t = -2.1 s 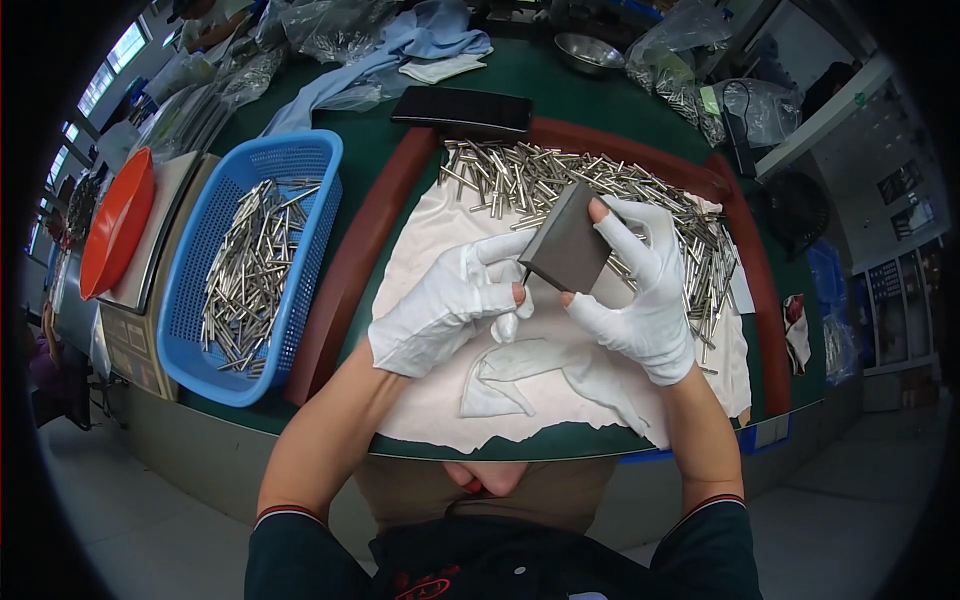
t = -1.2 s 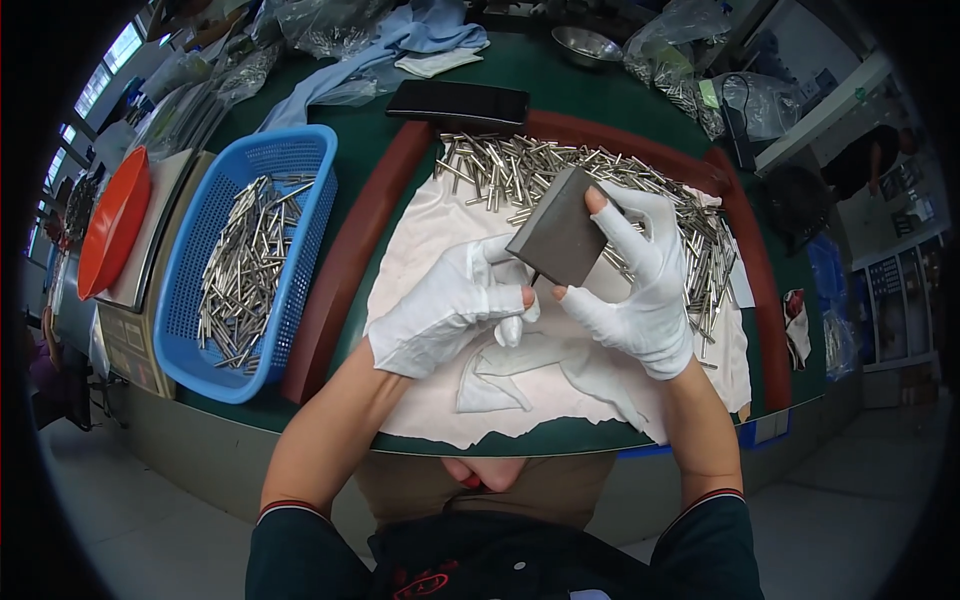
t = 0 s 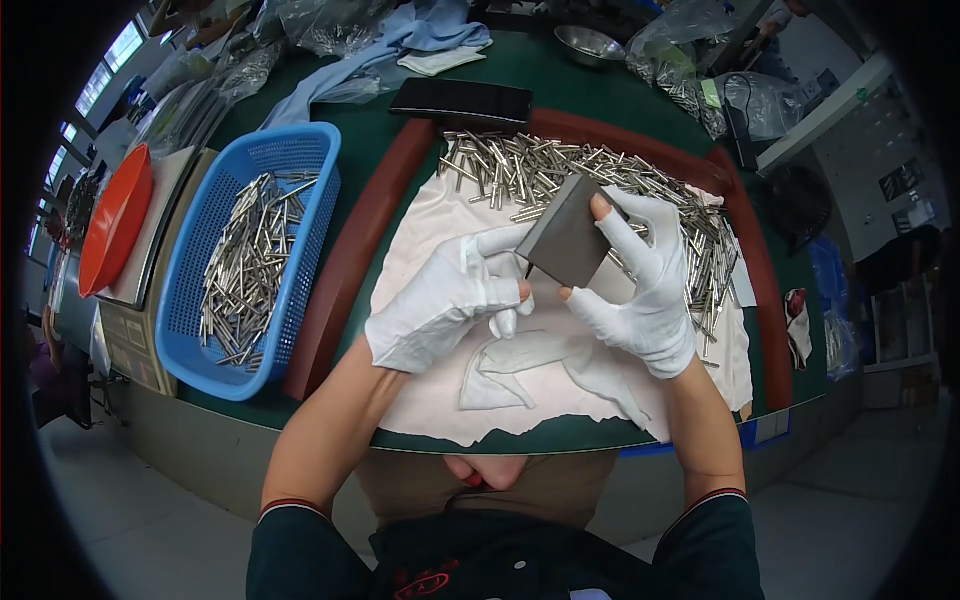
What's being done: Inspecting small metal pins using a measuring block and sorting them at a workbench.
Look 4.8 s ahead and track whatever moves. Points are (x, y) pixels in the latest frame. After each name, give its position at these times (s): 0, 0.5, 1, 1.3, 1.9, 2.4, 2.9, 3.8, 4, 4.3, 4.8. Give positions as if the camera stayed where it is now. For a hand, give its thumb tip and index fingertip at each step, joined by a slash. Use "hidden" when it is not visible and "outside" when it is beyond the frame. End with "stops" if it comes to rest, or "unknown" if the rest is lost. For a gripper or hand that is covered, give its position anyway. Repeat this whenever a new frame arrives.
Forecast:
dark gray rectangular block: (567, 232) (572, 237) (570, 235) (566, 223) (565, 228) (557, 224) (563, 230) (577, 240) (581, 233) (605, 220) (577, 234)
small silver metal pin: (528, 268) (527, 265) (530, 265) (538, 268) (527, 263) (533, 267) (532, 268) (532, 269) (523, 237) (519, 233) (523, 244)
left hand: (532, 294)/(546, 243) (526, 291)/(543, 242) (531, 286)/(546, 241) (531, 278)/(539, 234) (529, 284)/(542, 227) (528, 277)/(527, 226) (538, 288)/(532, 231) (534, 287)/(530, 232) (523, 278)/(521, 220) (520, 271)/(518, 203) (521, 281)/(526, 216)
right hand: (565, 292)/(587, 197) (568, 290)/(592, 199) (562, 281)/(594, 191) (562, 276)/(597, 192) (561, 285)/(595, 190) (559, 278)/(592, 197) (563, 282)/(598, 210) (565, 281)/(603, 216) (571, 278)/(609, 209) (583, 270)/(643, 190) (566, 288)/(608, 197)

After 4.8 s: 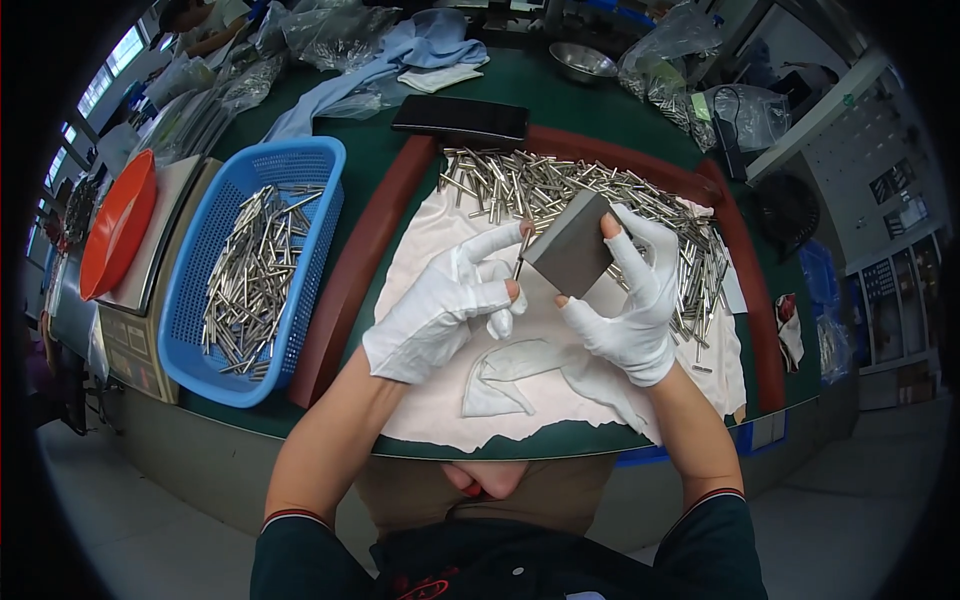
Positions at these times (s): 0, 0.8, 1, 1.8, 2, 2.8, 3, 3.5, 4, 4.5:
small silver metal pin: (521, 256) (524, 271) (523, 271) (528, 265) (531, 283) (537, 291) stops
left hand: (520, 290)/(523, 230) (522, 293)/(535, 255) (523, 300)/(541, 258) (516, 294)/(529, 243) (526, 299)/(536, 245) (529, 304)/(540, 260) (528, 304)/(541, 260) (526, 301)/(542, 264) (531, 307)/(544, 264) (527, 313)/(531, 255)

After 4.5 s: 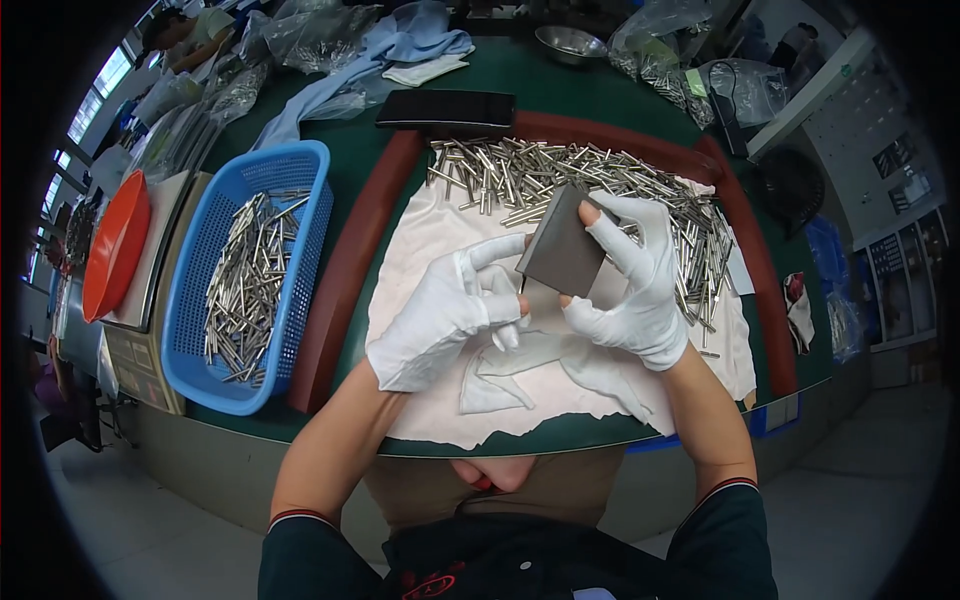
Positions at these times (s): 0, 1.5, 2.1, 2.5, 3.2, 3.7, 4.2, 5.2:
dark gray rectangular block: (564, 243) (596, 227) (564, 236) (559, 238) (549, 246) (556, 234) stops
small silver metal pin: (523, 282) (514, 244) (522, 262) (521, 275) (512, 284) (521, 271) (519, 273) (515, 265)
left hand: (520, 304)/(524, 244) (517, 284)/(509, 218) (519, 296)/(518, 235) (516, 297)/(522, 239) (513, 308)/(516, 248) (516, 299)/(525, 242) (516, 289)/(521, 235) (506, 285)/(525, 230)
right hand: (568, 292)/(578, 198) (589, 272)/(619, 190) (564, 284)/(586, 199) (566, 287)/(576, 197) (549, 302)/(564, 209) (557, 298)/(567, 202) (558, 285)/(578, 201) (551, 286)/(584, 197)

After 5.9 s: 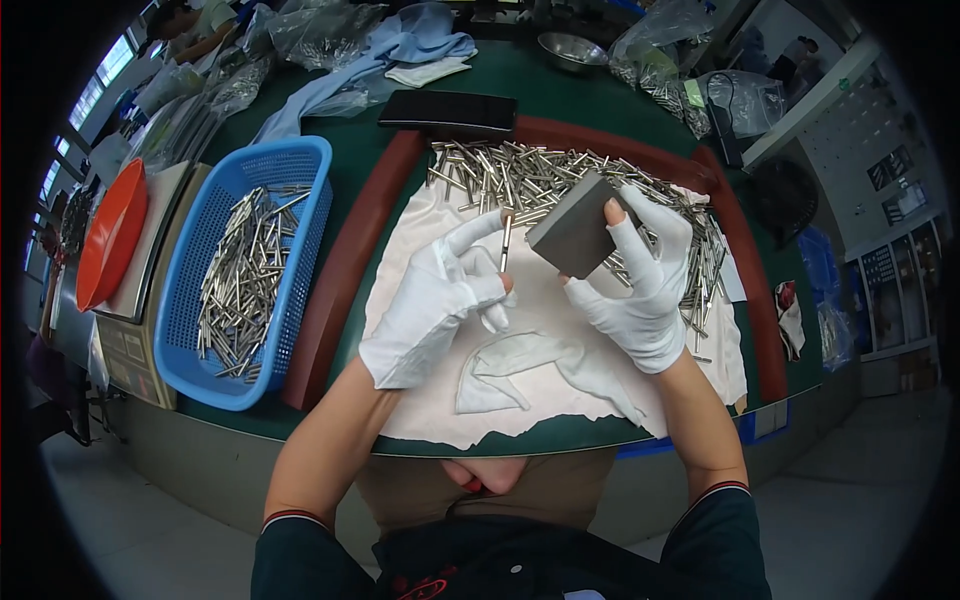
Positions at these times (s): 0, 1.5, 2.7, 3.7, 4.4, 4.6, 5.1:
dark gray rectangular block: (576, 228) (546, 239) (574, 227) (629, 195) (631, 188) stops
small silver metal pin: (506, 244) (512, 274) (508, 244) (516, 252) (476, 234) (433, 216) (454, 215)
left hand: (509, 283)/(501, 222) (508, 298)/(508, 239) (507, 283)/(506, 221) (507, 287)/(516, 226) (472, 273)/(464, 212) (419, 243)/(419, 199) (421, 208)/(426, 204)
right hand: (575, 278)/(599, 201) (556, 287)/(571, 197) (574, 275)/(601, 191) (603, 233)/(668, 174) (601, 227)/(661, 167) stops

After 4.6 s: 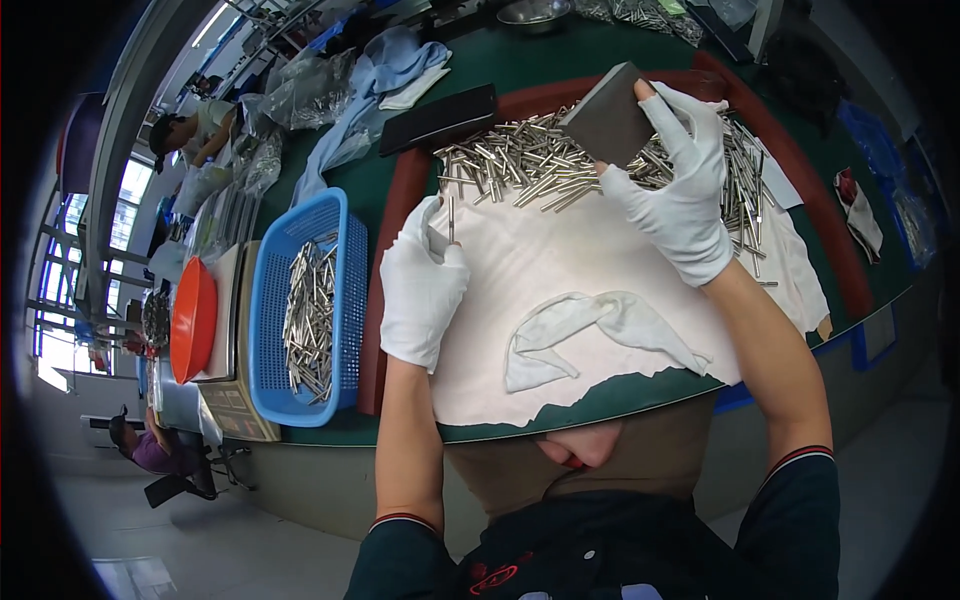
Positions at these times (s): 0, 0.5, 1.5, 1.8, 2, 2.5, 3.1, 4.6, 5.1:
dark gray rectangular block: (609, 117) (604, 120) (613, 118) (613, 114) (618, 111) (660, 76) (702, 60) (605, 129) (561, 186)
small silver metal pin: (451, 217) (466, 211) (471, 224) (467, 248) (468, 257) hidden hidden hidden hidden
left hand: (446, 245)/(434, 207) (432, 215)/(438, 210) (437, 233)/(425, 213) (435, 260)/(412, 227) (431, 269)/(407, 233) (265, 329)/(248, 303) (614, 221)/(617, 206) (502, 231)/(506, 203) (508, 232)/(517, 213)
right hand: (601, 165)/(628, 83) (601, 169)/(621, 90) (605, 162)/(626, 85) (604, 157)/(626, 83) (606, 153)/(630, 79) (632, 109)/(680, 60) (674, 79)/(730, 52) (603, 175)/(622, 96) (585, 228)/(564, 147)

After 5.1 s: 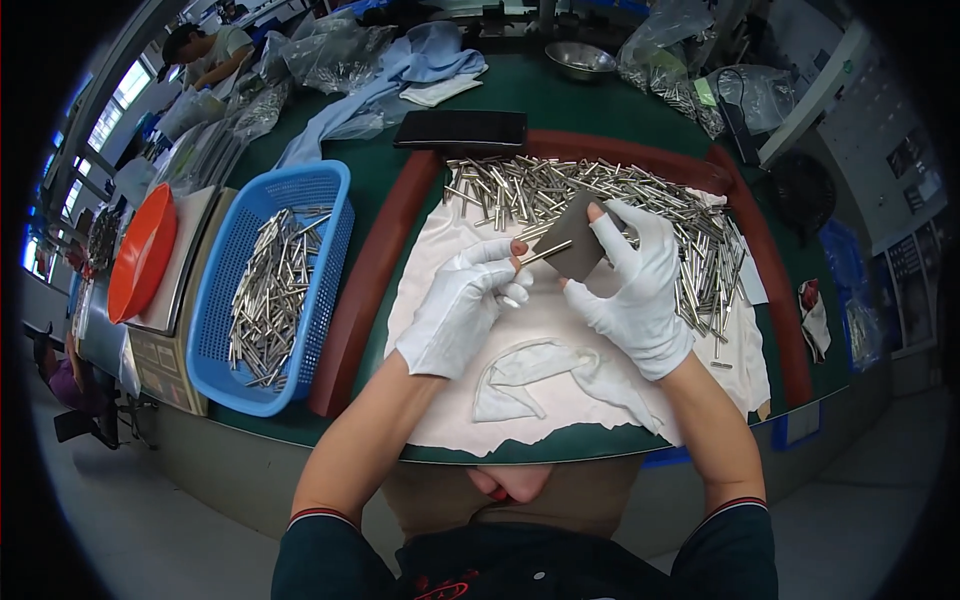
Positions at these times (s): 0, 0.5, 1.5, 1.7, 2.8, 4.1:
dark gray rectangular block: (571, 237) (587, 229) (615, 213) (602, 219) (571, 246) (574, 245)
small silver metal pin: (546, 253) (558, 261) (548, 260) (539, 259) (549, 291) (541, 283)
left hand: (507, 266)/(518, 249) (522, 271)/(530, 259) (538, 287)/(549, 268) (535, 287)/(537, 237) (551, 307)/(550, 245) (537, 306)/(552, 254)
right hand: (577, 281)/(591, 204) (582, 271)/(608, 201) (602, 254)/(640, 187) (594, 263)/(624, 189) (588, 296)/(580, 211) (584, 303)/(588, 212)

